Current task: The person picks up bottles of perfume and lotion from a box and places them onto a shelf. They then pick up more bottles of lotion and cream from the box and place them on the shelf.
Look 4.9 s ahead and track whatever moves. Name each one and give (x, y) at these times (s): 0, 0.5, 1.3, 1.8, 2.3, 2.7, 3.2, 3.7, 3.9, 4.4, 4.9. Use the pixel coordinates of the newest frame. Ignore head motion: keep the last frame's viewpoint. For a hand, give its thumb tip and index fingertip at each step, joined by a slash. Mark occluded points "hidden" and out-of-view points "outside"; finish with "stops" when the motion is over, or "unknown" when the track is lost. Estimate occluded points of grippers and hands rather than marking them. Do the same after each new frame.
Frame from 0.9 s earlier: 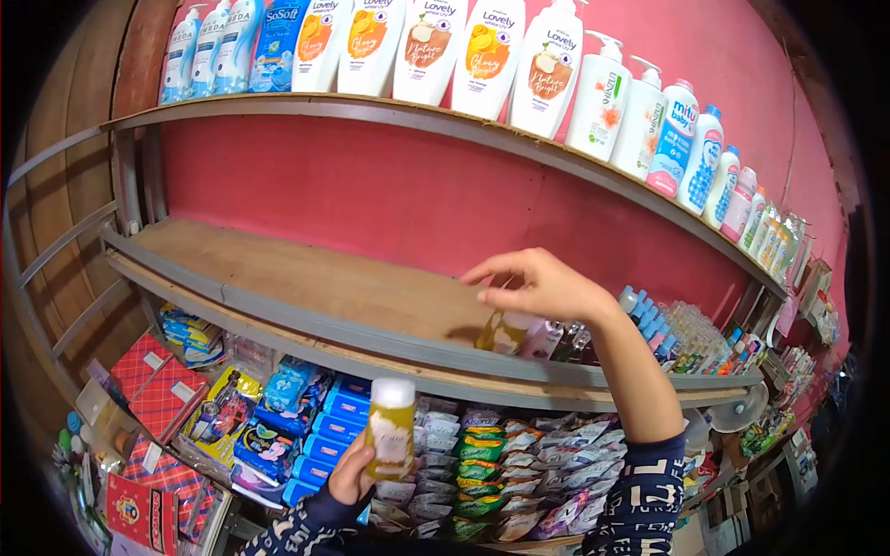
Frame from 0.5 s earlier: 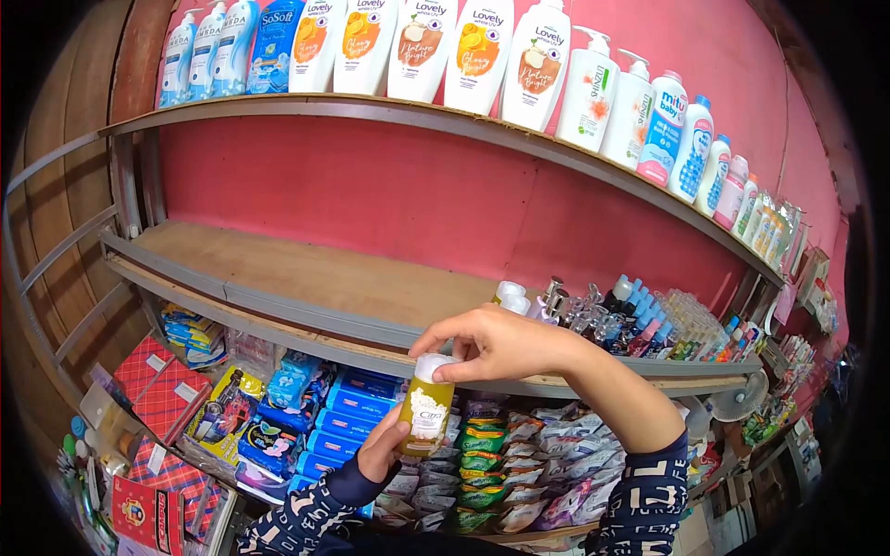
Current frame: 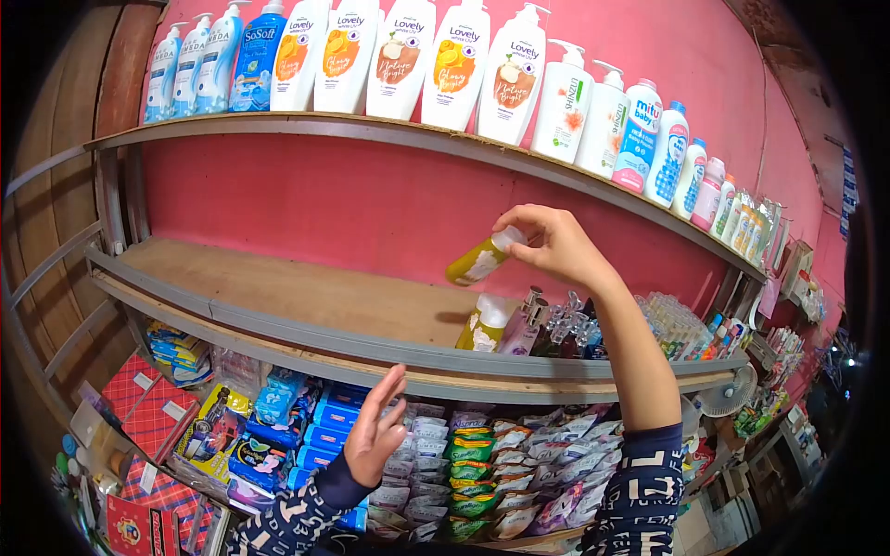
small yellow bottle with white cap: (483, 259) (491, 294) (491, 298) (488, 297) (492, 295) (493, 298) (493, 296) hidden hidden hidden hidden
left hand: (406, 430)/(391, 368) (506, 356)/(476, 280) (503, 357)/(471, 289) (502, 355)/(468, 293) (497, 345)/(465, 294) (495, 347)/(464, 292) (500, 345)/(462, 287) (520, 493)/(529, 463) outside/(538, 542) unknown
right hand: (514, 250)/(503, 231) (497, 289)/(486, 273) (493, 292)/(482, 286) (486, 291)/(478, 288) (485, 292)/(482, 291) (484, 293)/(482, 292) (499, 260)/(493, 248) (618, 472)/(620, 461) outside unknown

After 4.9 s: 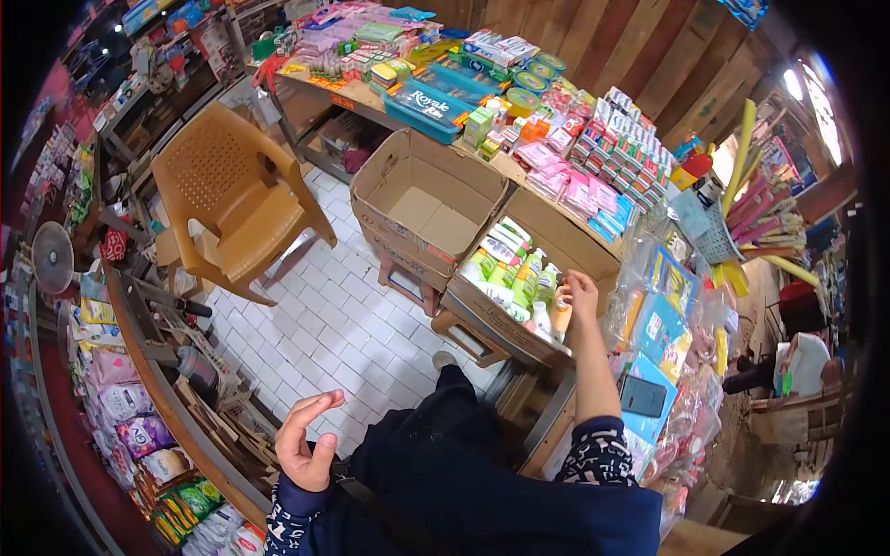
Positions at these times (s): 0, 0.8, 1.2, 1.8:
pink Vaseline lotion bottle: hidden (510, 308) (538, 321) (554, 241)
left hand: (332, 434)/(326, 397) (509, 246)/(506, 223) (510, 239)/(502, 222) (561, 272)/(531, 222)
right hand: (570, 276)/(568, 272) (536, 330)/(528, 301) (538, 326)/(536, 316) (563, 224)/(556, 211)

